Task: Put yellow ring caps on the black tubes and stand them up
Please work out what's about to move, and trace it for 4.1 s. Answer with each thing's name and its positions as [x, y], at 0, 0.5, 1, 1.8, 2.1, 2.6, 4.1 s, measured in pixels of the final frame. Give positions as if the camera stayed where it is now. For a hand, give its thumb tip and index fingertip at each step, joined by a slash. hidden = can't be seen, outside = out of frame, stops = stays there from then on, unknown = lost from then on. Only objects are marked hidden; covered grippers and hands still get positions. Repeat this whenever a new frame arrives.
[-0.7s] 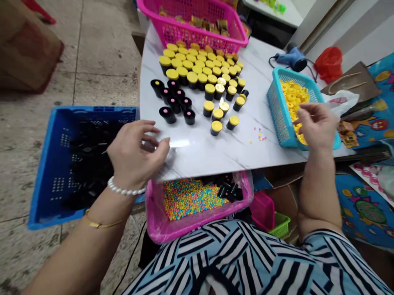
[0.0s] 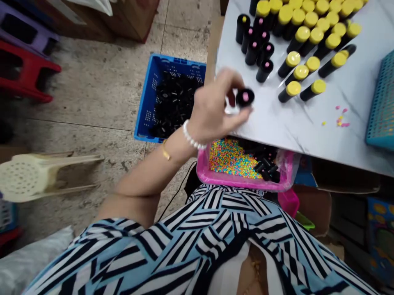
black tube with pink tip: [244, 98] [244, 129] [244, 158] hidden hidden [243, 157] [248, 120]
yellow ring cap: hidden hidden hidden [274, 112] [272, 117] [270, 114] [249, 115]
left hand: [248, 111]/[244, 94] [241, 168]/[241, 167] [243, 160]/[249, 150] [236, 163]/[240, 162] [240, 164]/[239, 166] [241, 160]/[248, 150] [248, 111]/[251, 111]

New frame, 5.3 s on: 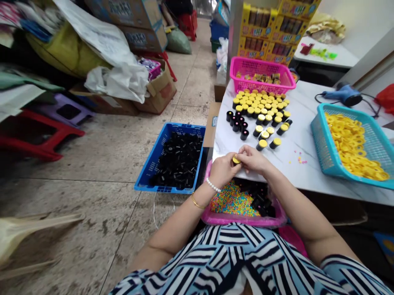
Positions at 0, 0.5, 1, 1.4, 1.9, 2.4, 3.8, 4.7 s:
black tube with pink tip: [236, 162] [262, 154] [264, 143] stops
black tube with pink tip: [244, 134] [244, 134] [245, 132] [241, 163] [239, 178] [237, 192] [236, 158] [238, 161]
yellow ring cap: [236, 160] [262, 152] [266, 141] stops
left hand: [240, 163]/[239, 158] [243, 153]/[236, 145] [249, 137]/[241, 131] [246, 169]/[244, 163] [233, 201]/[231, 202] [238, 197]/[241, 189] [241, 160]/[241, 159] [242, 161]/[243, 156]
right hand: [234, 157]/[239, 156] [257, 151]/[265, 150] [319, 146]/[316, 147] [346, 162]/[346, 156] unknown

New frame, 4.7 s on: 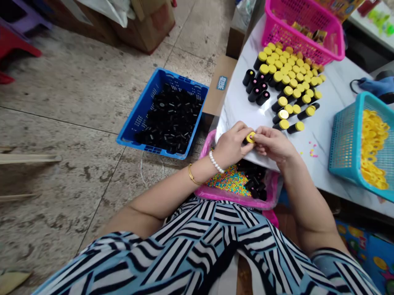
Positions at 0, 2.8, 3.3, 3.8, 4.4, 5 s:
black tube with pink tip: [248, 139] [265, 124] stops
black tube with pink tip: [263, 98] hidden [233, 181] [249, 137] [252, 140] [251, 141]
yellow ring cap: [251, 137] [269, 122] stops
yellow ring cap: hidden hidden hidden [385, 148] [259, 140] [254, 139]
left hand: [253, 141]/[255, 136] [229, 181]/[227, 183] [235, 191]/[238, 179] [252, 144]/[253, 133] [251, 145]/[252, 136] [253, 144]/[250, 139]

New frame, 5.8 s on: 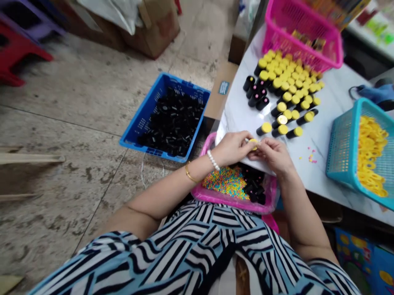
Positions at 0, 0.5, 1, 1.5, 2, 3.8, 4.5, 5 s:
black tube with pink tip: [252, 146] [249, 144] [249, 144] [250, 144] [249, 143] [247, 146] [257, 129] [261, 127]
yellow ring cap: [253, 143] [253, 143] [252, 144] [253, 144] [253, 140] [249, 144] [258, 127] [262, 125]
left hand: [257, 144]/[254, 143] [251, 149]/[253, 141] [254, 150]/[252, 143] [254, 151]/[252, 143] [257, 146]/[260, 139] [249, 149]/[250, 144] [260, 137]/[258, 122] [266, 136]/[263, 119]
right hand: [257, 141]/[260, 149] [256, 142]/[253, 137] [256, 139]/[255, 137] [256, 140]/[256, 138] [256, 140]/[259, 141] [248, 141]/[256, 143] [322, 118]/[316, 109] [314, 116]/[319, 110]

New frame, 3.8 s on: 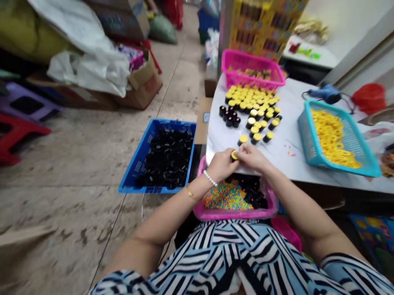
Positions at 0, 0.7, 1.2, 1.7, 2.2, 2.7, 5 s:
black tube with yellow cap: [268, 137] [268, 137] [268, 137] [268, 137] [268, 137] [264, 128] hidden
black tube with pink tip: [234, 157] [239, 141] [242, 139] [243, 139] [247, 137] hidden hidden
black tube with yellow tip: [222, 111] [222, 111] [222, 111] [222, 111] [222, 111] [222, 111] [224, 188]
yellow ring cap: [235, 154] [240, 140] [243, 137] [243, 137] [248, 134] hidden hidden
left hand: [237, 159]/[237, 154] [244, 147]/[239, 136] [248, 145]/[242, 133] [246, 147]/[240, 133] [249, 148]/[239, 133] [262, 134]/[249, 121] [230, 191]/[226, 183]
right hand: [232, 152]/[241, 152] [286, 120]/[280, 114] [282, 120]/[284, 115] [281, 123]/[285, 118] [272, 137]/[290, 121] [265, 130]/[277, 116] [340, 139]/[339, 140]

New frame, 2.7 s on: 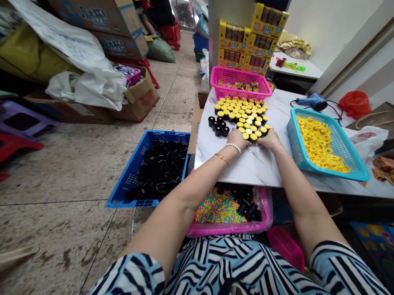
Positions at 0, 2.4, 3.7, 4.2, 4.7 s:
black tube with yellow tip: [211, 121] [214, 201] hidden [231, 215] [233, 210]
left hand: [252, 144]/[238, 132] [220, 204]/[216, 196] [230, 217]/[233, 213] [230, 219]/[234, 212] [233, 215]/[238, 205]
right hand: [254, 140]/[266, 126] [325, 146]/[325, 147] unknown

